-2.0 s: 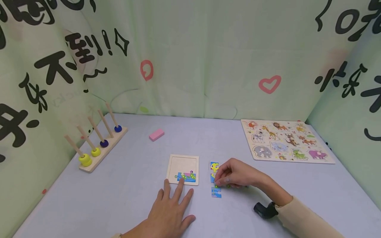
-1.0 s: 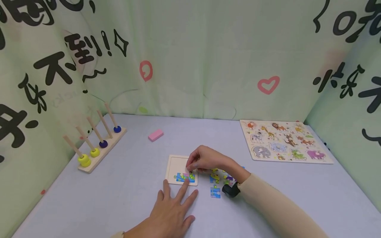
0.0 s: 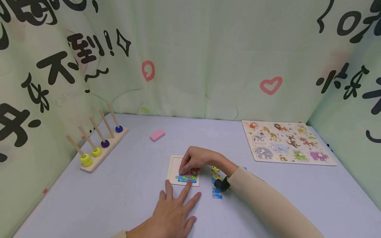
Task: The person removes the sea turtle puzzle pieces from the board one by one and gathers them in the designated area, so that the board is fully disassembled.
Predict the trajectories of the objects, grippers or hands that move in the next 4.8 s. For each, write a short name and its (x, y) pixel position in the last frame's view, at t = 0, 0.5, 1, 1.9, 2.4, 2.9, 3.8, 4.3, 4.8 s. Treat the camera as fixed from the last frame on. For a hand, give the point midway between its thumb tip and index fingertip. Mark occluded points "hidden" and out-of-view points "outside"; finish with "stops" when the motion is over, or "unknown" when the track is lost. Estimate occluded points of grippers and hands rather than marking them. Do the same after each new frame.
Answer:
blue and green puzzle piece with side tabs: (183, 178) (183, 178) (182, 178) (186, 174) (203, 175) (222, 186) (231, 194) stops
right hand: (187, 172) (187, 172) (187, 171) (191, 168) (207, 169) (225, 179) (234, 187) stops

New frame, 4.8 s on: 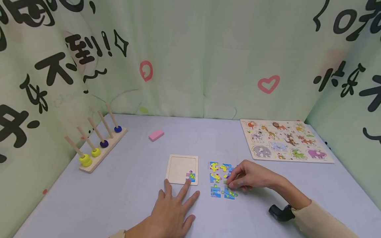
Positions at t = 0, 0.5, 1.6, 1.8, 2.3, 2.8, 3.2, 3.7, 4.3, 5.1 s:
pink, green and blue corner puzzle piece: (191, 177) (191, 177) (191, 177) (190, 177) (191, 177) (190, 177) (191, 177) (204, 177) (227, 187) (244, 195)
left hand: (203, 204) (203, 204) (200, 201) (197, 200) stops
right hand: (233, 185) (224, 178) (196, 169) (195, 170) (196, 172) (196, 171) (197, 170) (210, 169) (233, 179) (249, 186)

